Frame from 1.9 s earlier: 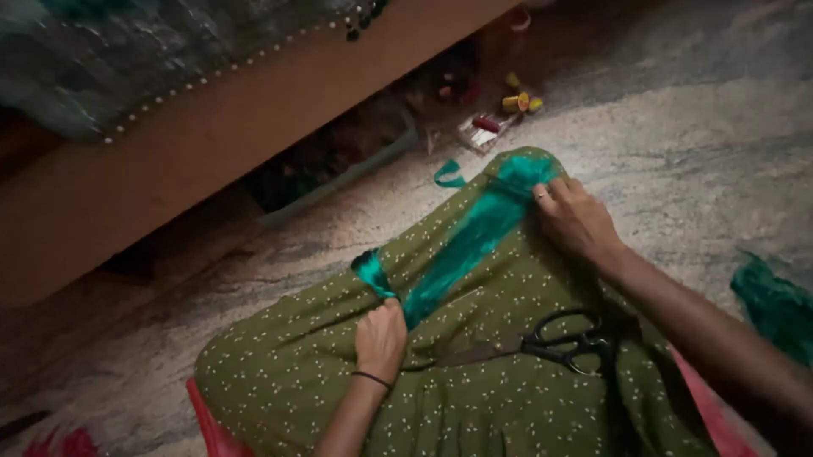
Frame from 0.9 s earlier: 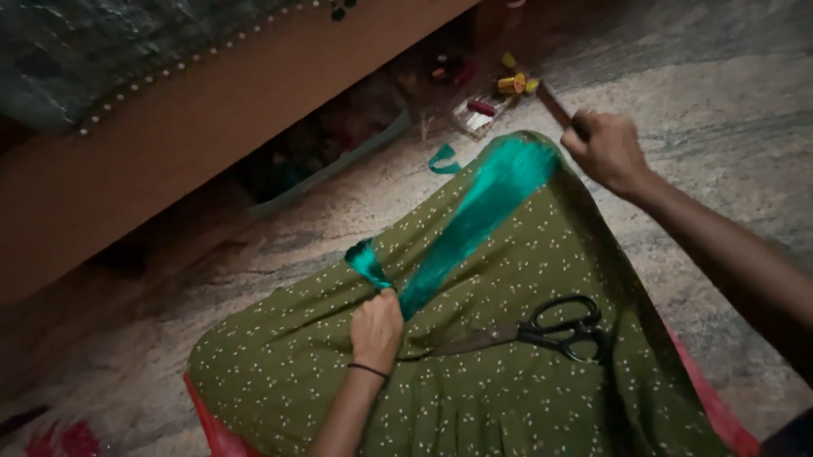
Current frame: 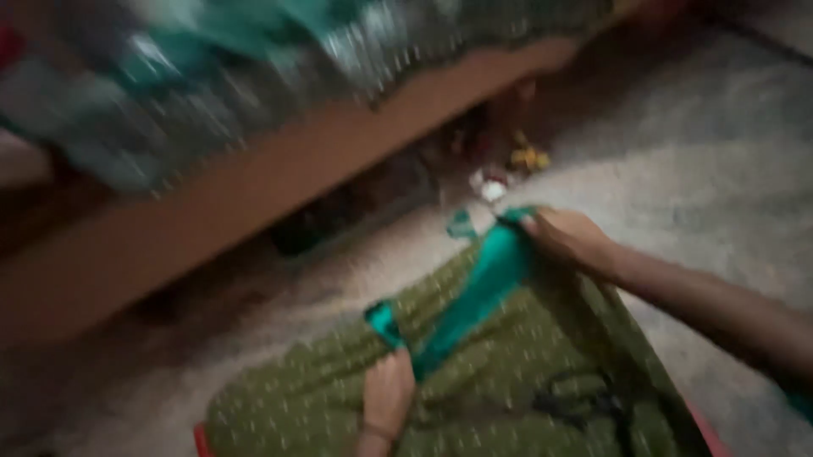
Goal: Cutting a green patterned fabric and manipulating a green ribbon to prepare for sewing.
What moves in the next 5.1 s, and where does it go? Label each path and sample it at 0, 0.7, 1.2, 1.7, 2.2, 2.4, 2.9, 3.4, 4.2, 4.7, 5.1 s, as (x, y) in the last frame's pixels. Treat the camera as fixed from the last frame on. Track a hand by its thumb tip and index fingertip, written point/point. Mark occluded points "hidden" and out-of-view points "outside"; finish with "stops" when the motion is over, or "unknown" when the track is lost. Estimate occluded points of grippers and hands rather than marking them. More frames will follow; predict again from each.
green silk thread bundle: (464, 311) (454, 330) (458, 322) (459, 313) (456, 318) (455, 321) (457, 317) (458, 316) (450, 317) (452, 321) (461, 318)
brown comb: (508, 222) (533, 237) (534, 197) (544, 211) (527, 244) (568, 201) (546, 216) (527, 251) (567, 224) (511, 298) (514, 280)
left hand: (403, 362)/(402, 367) (404, 364)/(405, 374) (402, 364)/(405, 374) (400, 361)/(401, 369) (393, 364)/(392, 371) (390, 373)/(388, 380) (388, 373)/(386, 381) (385, 376)/(383, 383) (382, 378)/(380, 387) (385, 375)/(383, 381) (387, 376)/(384, 382)
right hand: (526, 223)/(531, 221) (544, 247)/(534, 226) (546, 223)/(551, 217) (554, 235)/(556, 227) (554, 248)/(559, 240) (579, 218)/(584, 227) (563, 231)/(567, 226) (540, 270)/(539, 256) (577, 232)/(576, 229) (534, 316)/(535, 302) (542, 301)/(529, 286)

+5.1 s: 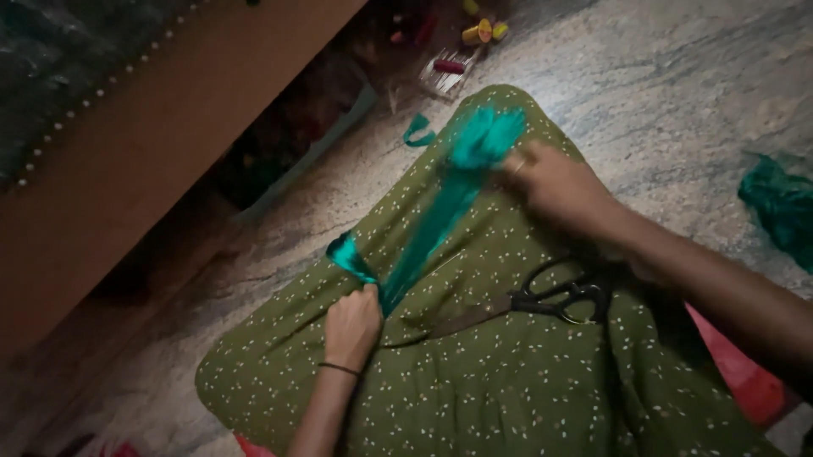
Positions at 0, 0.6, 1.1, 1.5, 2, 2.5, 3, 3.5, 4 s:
brown comb: (485, 168) (479, 160) (511, 115) (524, 76) (492, 122) (531, 91) (538, 69) (494, 127) (506, 103)
right hand: (520, 186)/(503, 171) (531, 167)/(519, 146) (538, 141)/(540, 136) (546, 114)/(537, 79) (532, 132)/(481, 106) (551, 96)/(541, 77) (555, 110)/(542, 63) (547, 151)/(511, 110) (548, 140)/(533, 96)

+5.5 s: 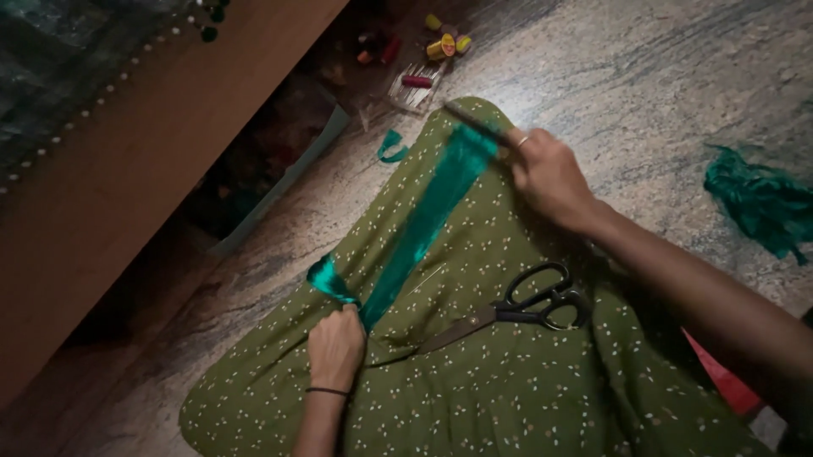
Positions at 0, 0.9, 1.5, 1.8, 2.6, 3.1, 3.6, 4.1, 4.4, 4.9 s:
brown comb: (483, 128) (491, 128) (567, 159) (576, 153) stops
large black-handled scissors: (495, 312) (495, 312) (495, 312) (505, 318) (593, 227) (572, 189) (565, 191) (553, 174) (577, 173) (545, 161)
left hand: (351, 313)/(351, 322) (344, 312)/(341, 320) (333, 306)/(332, 310) (335, 314)/(333, 318) (334, 309)/(333, 313) (332, 309)/(331, 313) stops
right hand: (510, 158)/(505, 146) (511, 149)/(512, 134) (573, 156)/(583, 173) (565, 305)/(538, 296) (600, 259)/(610, 271) (580, 225)/(589, 217) (572, 220)/(572, 214) (558, 204)/(582, 213) (590, 205)/(616, 217) (550, 185)/(588, 197)

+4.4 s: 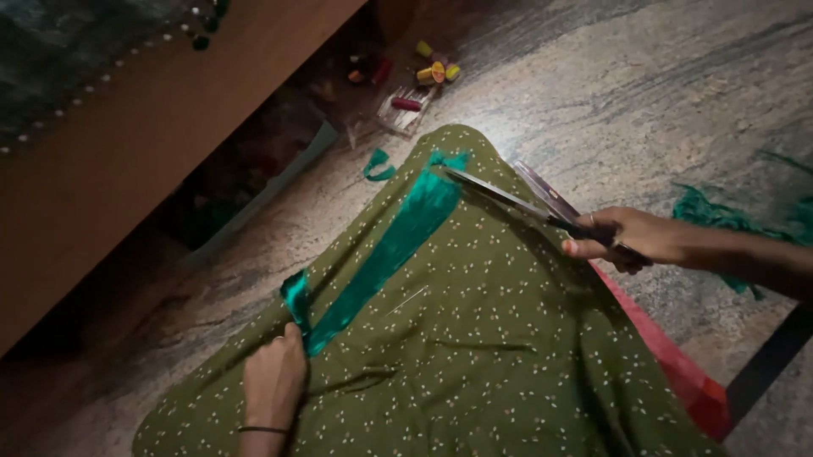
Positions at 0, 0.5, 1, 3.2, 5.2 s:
green silk thread bundle: (380, 263) (376, 265) (377, 266) (314, 334) hidden
large black-handled scissors: (549, 218) (519, 205) (509, 212) hidden hidden
green saree with silver border: (70, 48) (70, 48) (70, 48) (70, 48) outside
left hand: (291, 339)/(290, 343) (291, 337)/(288, 343) (291, 340)/(290, 345) (207, 395)/(191, 390) unknown
right hand: (561, 248)/(586, 260) (523, 225)/(559, 239) (513, 232)/(543, 249) (339, 178)/(331, 176) outside

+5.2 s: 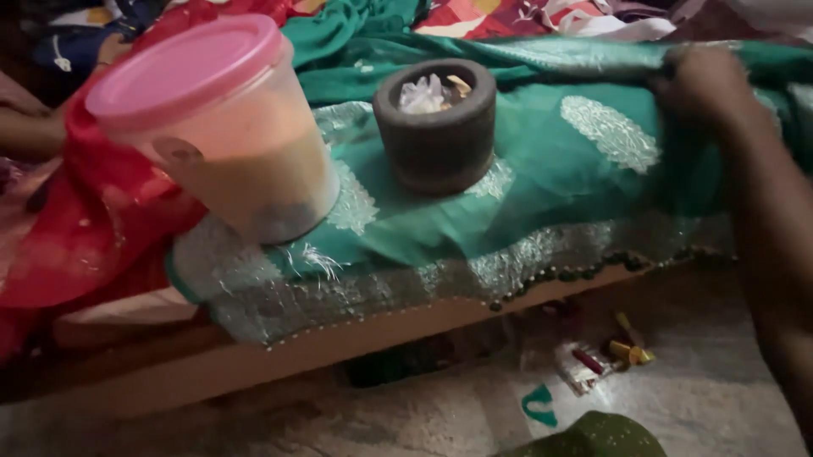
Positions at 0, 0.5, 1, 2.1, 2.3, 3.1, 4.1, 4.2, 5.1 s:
green silk thread bundle: hidden hidden outside (456, 367) (474, 410) (416, 420) outside outside (379, 454)
green saree with silver border: (527, 178) (527, 164) (477, 222) stops
right hand: (657, 89)/(675, 61) (638, 126)/(640, 107) (580, 260)/(578, 234) (502, 374)/(510, 409) (477, 364)/(496, 403) (409, 376)/(414, 412) (448, 405)/(446, 396) (417, 434)/(411, 409) (408, 412)/(405, 402)

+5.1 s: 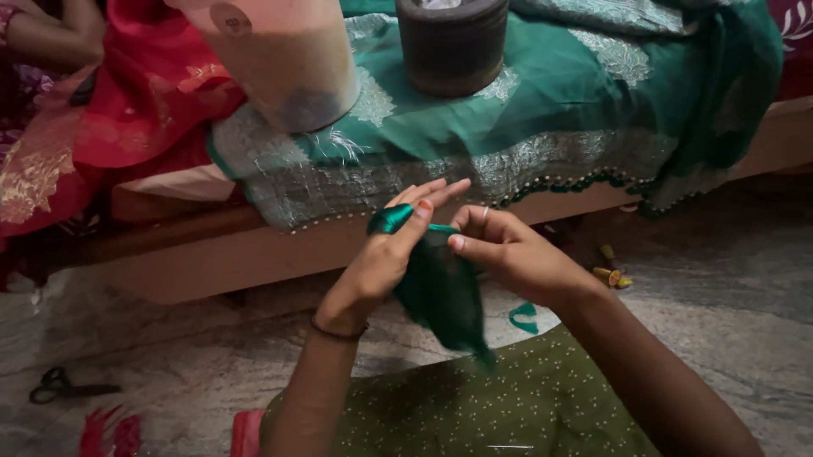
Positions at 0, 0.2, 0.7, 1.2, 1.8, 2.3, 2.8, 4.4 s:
green silk thread bundle: (432, 273) (435, 274) (427, 274) (424, 268) (409, 274) (404, 270) (394, 278) (386, 288)
left hand: (428, 202)/(462, 189) (433, 203)/(464, 191) (424, 201)/(440, 187) (420, 198)/(445, 191) (396, 199)/(410, 189) (392, 196)/(403, 186) (377, 199)/(401, 197) (376, 213)/(409, 225)
right hand: (454, 248)/(451, 244) (443, 261)/(434, 245) (438, 261)/(432, 247) (430, 251)/(422, 243) (433, 255)/(428, 259) (425, 247)/(410, 242) (420, 261)/(417, 262) unknown

